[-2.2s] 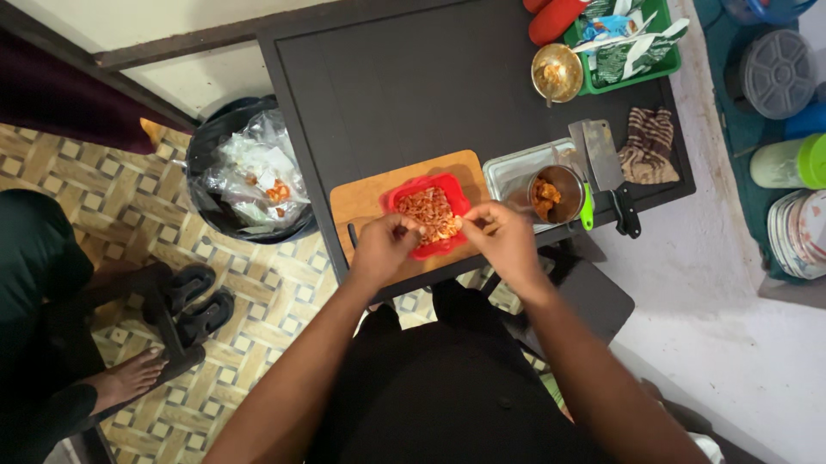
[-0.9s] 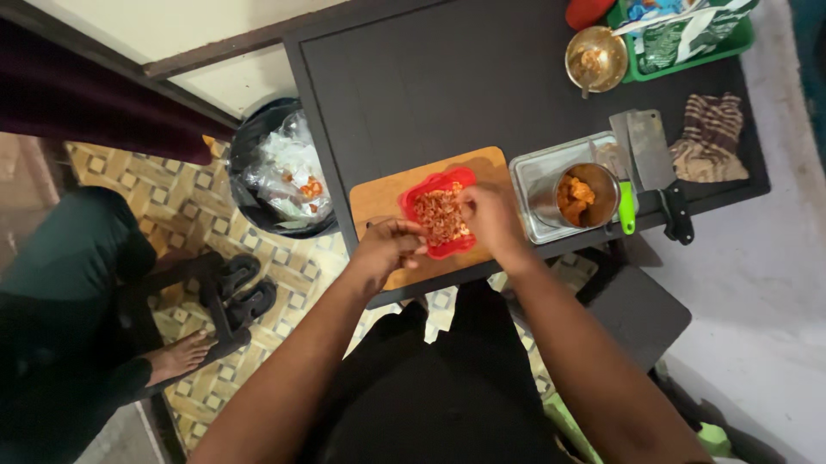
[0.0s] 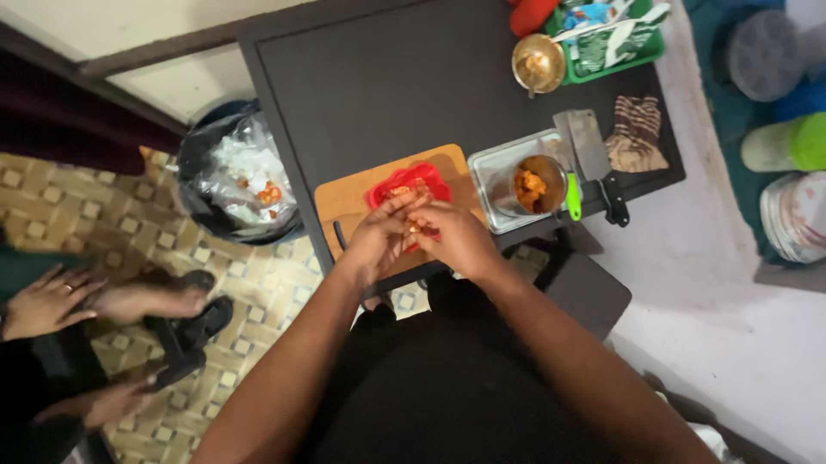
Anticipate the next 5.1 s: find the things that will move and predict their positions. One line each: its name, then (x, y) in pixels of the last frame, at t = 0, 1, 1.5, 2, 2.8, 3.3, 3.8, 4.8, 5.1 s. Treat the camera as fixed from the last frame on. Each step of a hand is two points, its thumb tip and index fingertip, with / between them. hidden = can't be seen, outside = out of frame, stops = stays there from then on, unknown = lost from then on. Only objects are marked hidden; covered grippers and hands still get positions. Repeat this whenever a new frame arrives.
small orange piece of cooked chicken: (413, 228) (428, 199) (430, 188) (419, 185) (420, 191) (421, 190) (418, 190) (426, 194) (422, 196)
left hand: (405, 226)/(418, 195) (428, 206)/(431, 196) (429, 196)/(429, 184) (420, 192)/(417, 180) (418, 195)/(416, 185) (419, 201)/(417, 185) (420, 200)/(415, 181) (425, 198)/(421, 190) (420, 203)/(419, 188)
right hand: (413, 239)/(410, 217) (436, 200)/(435, 190) (440, 190)/(437, 180) (443, 176)/(440, 171) (437, 183)/(436, 177) (433, 191)/(430, 182) (435, 190)/(432, 184) (445, 186)/(430, 183) (438, 188)/(430, 178)

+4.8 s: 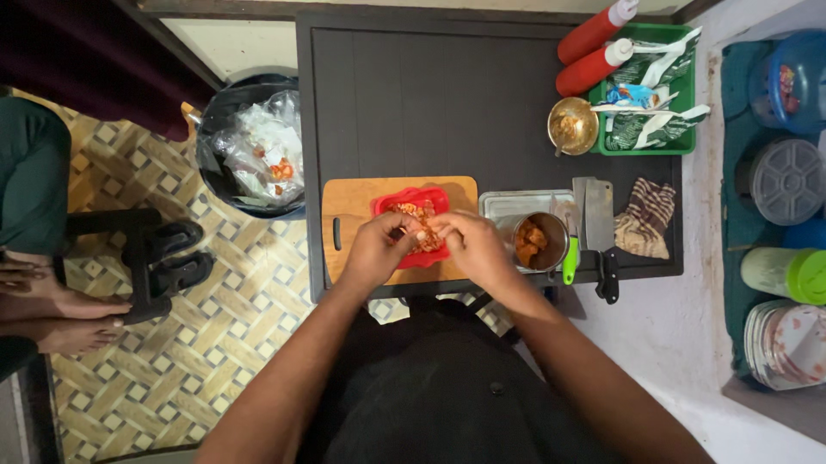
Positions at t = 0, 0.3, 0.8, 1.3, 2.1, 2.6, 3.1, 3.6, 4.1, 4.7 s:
right hand: (444, 230)/(430, 223) (436, 231)/(431, 218) (434, 240)/(433, 230) (435, 241)/(433, 228) (432, 238)/(429, 224) (437, 230)/(438, 222) (432, 236)/(425, 226) (432, 236)/(429, 231) (440, 233)/(435, 225) (428, 241)/(428, 238)

